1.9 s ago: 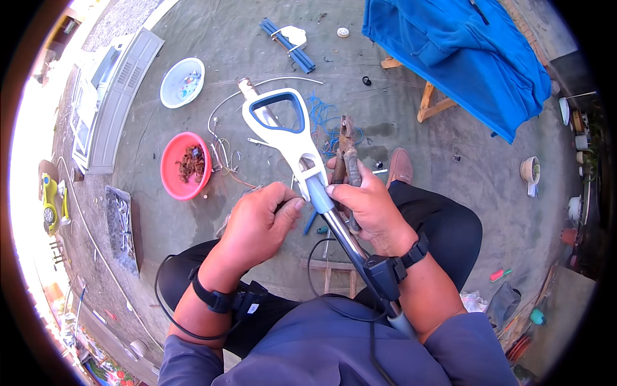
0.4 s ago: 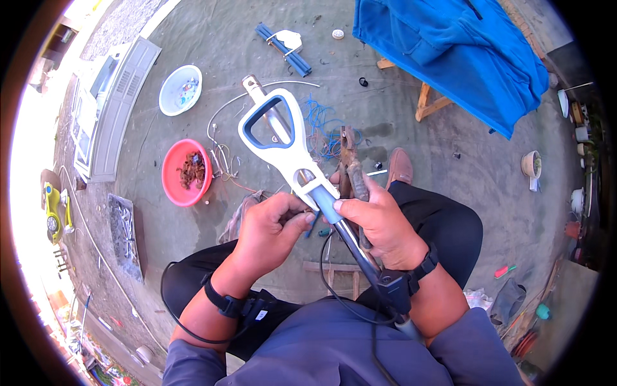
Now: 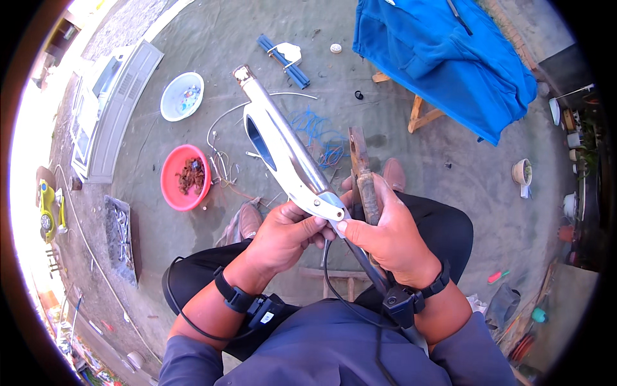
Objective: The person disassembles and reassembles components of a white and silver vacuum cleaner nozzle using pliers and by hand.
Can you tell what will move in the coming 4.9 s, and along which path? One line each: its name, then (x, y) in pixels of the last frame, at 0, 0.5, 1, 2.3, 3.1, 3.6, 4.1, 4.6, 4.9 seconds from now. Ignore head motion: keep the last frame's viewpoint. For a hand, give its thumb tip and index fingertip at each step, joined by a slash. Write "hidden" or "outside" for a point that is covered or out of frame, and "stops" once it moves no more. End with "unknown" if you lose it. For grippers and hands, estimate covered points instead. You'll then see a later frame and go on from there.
silver tube with white and blue loop handle: (316, 193) (306, 206) (292, 206) (284, 210) (291, 215) (302, 217) (309, 216) stops
rusty pliers: (363, 176) (350, 192) (335, 196) (337, 185) (335, 184) (339, 187) (333, 196) (334, 205) (335, 207)
thin metal bolt: hidden hidden hidden hidden hidden (279, 240) (286, 245) (289, 251) (287, 251)
left hand: (320, 219)/(333, 208) (312, 226)/(321, 217) (305, 228)/(305, 219) (296, 242)/(298, 221) (290, 239)/(301, 227) (304, 245)/(306, 230) (308, 257)/(298, 247) (308, 261)/(302, 253) (305, 264)/(301, 255)
right hand: (344, 222)/(345, 184) (335, 239)/(336, 201) (328, 241)/(332, 200) (325, 231)/(319, 200) (327, 225)/(314, 201) (342, 220)/(321, 206) (345, 221)/(314, 220) (344, 224)/(315, 242) (344, 226)/(311, 240)

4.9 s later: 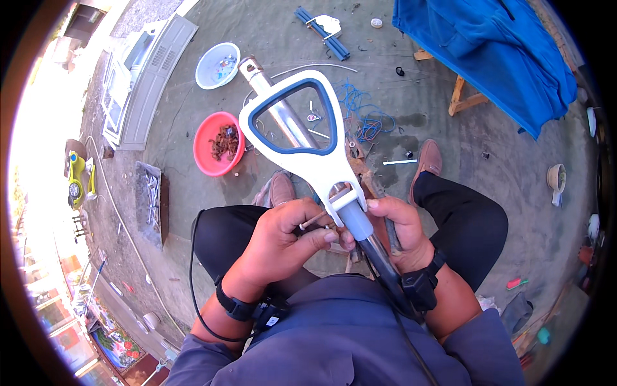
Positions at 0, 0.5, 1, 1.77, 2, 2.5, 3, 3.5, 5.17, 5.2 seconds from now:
silver tube with white and blue loop handle: (339, 190) (336, 193) (333, 192) (333, 188) (330, 189) (328, 190) (324, 191) (321, 191) (307, 188) (307, 188)
rusty pliers: (366, 179) (364, 181) (361, 177) (362, 175) (359, 175) (358, 177) (376, 163) (373, 159) (358, 169) (357, 169)
thin metal bolt: (312, 220) (311, 224) (309, 222) (308, 222) (306, 220) (305, 220) (301, 218) (298, 220) (287, 213) (287, 213)
left hand: (329, 236)/(326, 226) (330, 236)/(329, 235) (331, 237)/(329, 237) (328, 232)/(332, 236) (327, 233)/(325, 233) (324, 231)/(324, 230) (321, 228)/(320, 227) (316, 229)/(316, 224) (310, 225)/(317, 212) (310, 225)/(318, 211)
right hand: (374, 200)/(338, 212) (374, 199)/(336, 212) (370, 202)/(334, 214) (366, 199)/(339, 208) (364, 199)/(336, 204) (366, 199)/(333, 209) (360, 205)/(354, 172) (357, 200)/(351, 171) (350, 219)/(339, 186) (349, 220)/(339, 186)

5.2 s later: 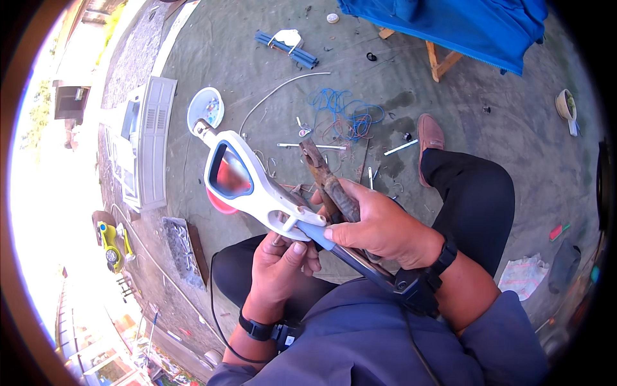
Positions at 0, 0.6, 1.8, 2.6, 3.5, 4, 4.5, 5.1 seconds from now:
silver tube with white and blue loop handle: (286, 212) (302, 227) (327, 210) (314, 228) (309, 233) (308, 232) (309, 234) (313, 232)
rusty pliers: (327, 181) (346, 208) (370, 191) (353, 212) (343, 216) (347, 213) (352, 211) (351, 207)
left hand: (300, 244)/(307, 229) (314, 249)/(324, 233) (312, 230)/(310, 216) (320, 244)/(331, 232) (320, 254)/(323, 242) (320, 256)/(324, 241) (320, 255)/(325, 238) (321, 254)/(322, 234)
right hand: (328, 233)/(317, 201) (350, 253)/(336, 229) (366, 231)/(357, 210) (352, 251)/(352, 219) (344, 256)/(346, 223) (339, 252)/(346, 225) (341, 242)/(344, 232) (345, 234)/(340, 229)

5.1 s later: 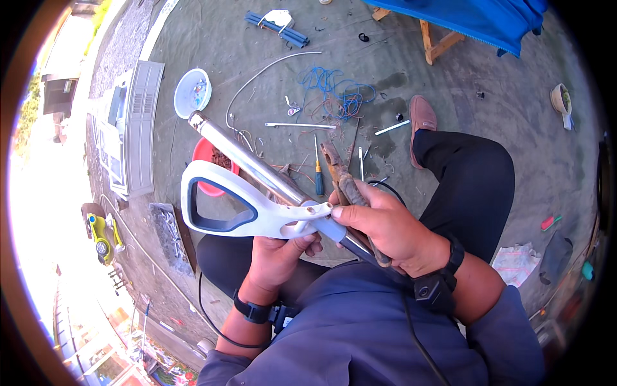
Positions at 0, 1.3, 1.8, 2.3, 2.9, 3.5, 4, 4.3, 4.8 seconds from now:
rusty pliers: (342, 180) (337, 183) (331, 187) (328, 187) (327, 188) (343, 184) (346, 191) (351, 185) (343, 184)
left hand: (311, 233)/(312, 212) (313, 233)/(313, 212) (312, 234)/(309, 218) (309, 241)/(311, 223) (307, 235)/(309, 223) (311, 243)/(313, 201) (311, 252)/(319, 210) (313, 225)/(334, 216) (316, 209)/(333, 227)
right hand: (336, 209)/(331, 205) (336, 196)/(319, 203) (331, 198)/(317, 222) (333, 201)/(319, 222) (333, 202)/(316, 221) (342, 209)/(329, 204) (340, 238)/(339, 209) (342, 236)/(351, 204) (341, 233)/(350, 195)

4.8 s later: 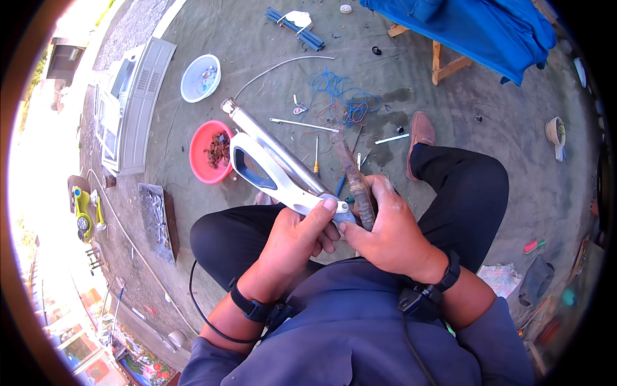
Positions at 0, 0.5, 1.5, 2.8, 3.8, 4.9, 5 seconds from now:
silver tube with white and blue loop handle: (314, 193) (320, 189) (334, 176) (370, 177) (354, 216) (339, 223) (339, 223)
rusty pliers: (354, 178) (357, 177) (370, 163) (389, 164) (378, 207) (364, 215) (362, 215)
thin metal bolt: hidden hidden hidden (271, 166) (241, 137) (230, 149) (230, 150)
left hand: (327, 197)/(338, 218) (329, 207)/(338, 217) (334, 201)/(344, 208) (264, 173)/(267, 175) (233, 144)/(236, 145) (218, 149)/(232, 155) (218, 150)/(231, 156)
right hand: (348, 224)/(358, 189) (349, 218)/(356, 191) (364, 198)/(356, 180) (398, 186)/(379, 184) (371, 238)/(370, 215) (361, 249)/(362, 224) (361, 249)/(361, 224)

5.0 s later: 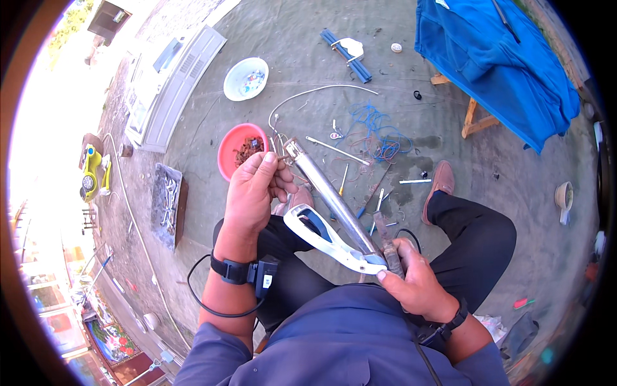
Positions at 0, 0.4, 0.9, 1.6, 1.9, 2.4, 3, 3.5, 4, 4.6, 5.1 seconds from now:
silver tube with white and blue loop handle: (366, 248) (374, 237) (380, 231) (372, 223) (374, 217) (365, 206) (364, 196) (368, 191) (385, 186) (402, 211) (402, 211)
rusty pliers: (388, 245) (399, 236) (400, 227) (405, 188) (410, 124) (404, 140) (402, 139) (401, 139) (401, 139) hidden hidden
thin metal bolt: (282, 158) (292, 154) (303, 133) (315, 125) (312, 124) (311, 127) (308, 125) (314, 123) hidden hidden hidden
blue roller head with white bracket: (347, 54) (347, 54) (347, 54) (347, 54) (347, 54) (347, 54) (347, 54) (349, 57) (347, 48) (296, 87) (282, 84)
left hand: (271, 155)/(282, 164) (282, 163)/(288, 166) (297, 143)/(301, 140) (311, 134)/(315, 134) (309, 133)/(312, 134) (307, 134)/(313, 135) (305, 130)/(311, 132) (311, 127)/(316, 130) (328, 119)/(336, 122) (279, 91)/(295, 79) (267, 85)/(282, 68)
right hand: (382, 275)/(385, 253) (389, 262)/(392, 244) (395, 255)/(398, 236) (404, 211)/(410, 209) (407, 137)/(415, 140) (404, 153)/(414, 146) (365, 100)/(375, 93) (368, 76)/(368, 82) (397, 61)/(394, 70) (383, 149)/(379, 137) (384, 137)/(393, 123)

